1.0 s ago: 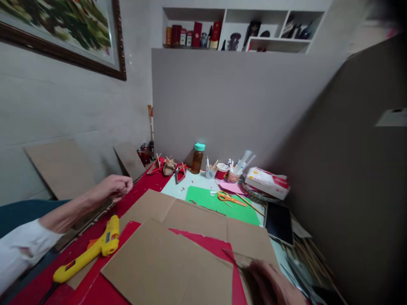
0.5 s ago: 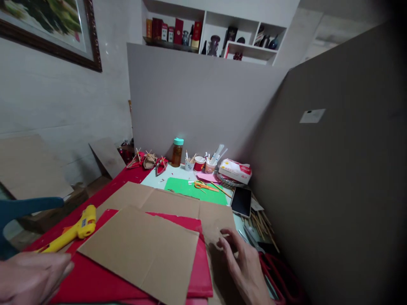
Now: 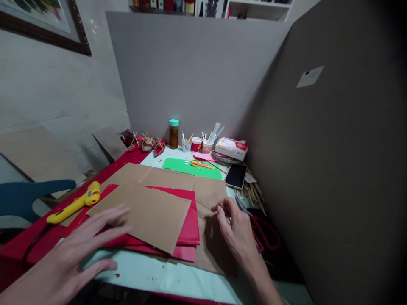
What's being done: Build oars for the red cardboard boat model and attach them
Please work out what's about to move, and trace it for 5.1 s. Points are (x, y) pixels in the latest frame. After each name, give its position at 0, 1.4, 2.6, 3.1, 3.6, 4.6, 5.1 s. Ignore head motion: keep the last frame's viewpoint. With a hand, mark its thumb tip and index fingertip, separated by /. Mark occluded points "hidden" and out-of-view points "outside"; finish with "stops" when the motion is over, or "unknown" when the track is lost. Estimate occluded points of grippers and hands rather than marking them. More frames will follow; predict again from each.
brown cardboard sheet: (143, 213) (170, 181) (164, 178) (162, 216) (166, 227) (179, 219) (179, 219)
stack of red cardboard pieces with brown backs: (172, 227) (172, 185) (166, 172) (166, 172) (166, 172) (183, 157) (170, 183)
clear plastic triangle ruler: (212, 208) (207, 183) (185, 189) (220, 204) (209, 204) (232, 174) (235, 176)
right hand: (219, 207)/(220, 212) (213, 190)/(213, 189) (198, 203)/(189, 202) (229, 207)/(228, 215) (218, 214)/(211, 213) (234, 181)/(237, 187) (237, 180)/(243, 186)

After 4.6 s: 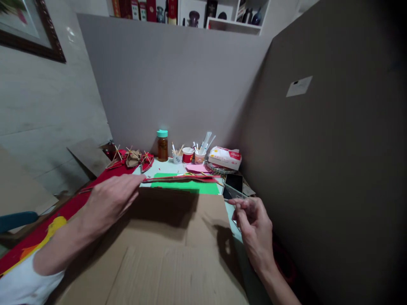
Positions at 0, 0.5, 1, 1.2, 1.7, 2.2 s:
stack of red cardboard pieces with brown backs: (175, 180) (160, 213) (161, 214) (162, 211) (165, 202) (165, 211)
clear plastic triangle ruler: (233, 193) (237, 196) (212, 208) (207, 214) (210, 214) (228, 209)
left hand: (137, 189)/(145, 180) (156, 176)/(162, 177) (172, 252)/(184, 209) (174, 244)/(183, 209) (171, 226)/(179, 210) outside
right hand: (236, 203)/(240, 209) (240, 201)/(247, 207) (220, 217)/(221, 222) (215, 220)/(215, 224) (219, 212)/(224, 220) (229, 209)/(232, 214)

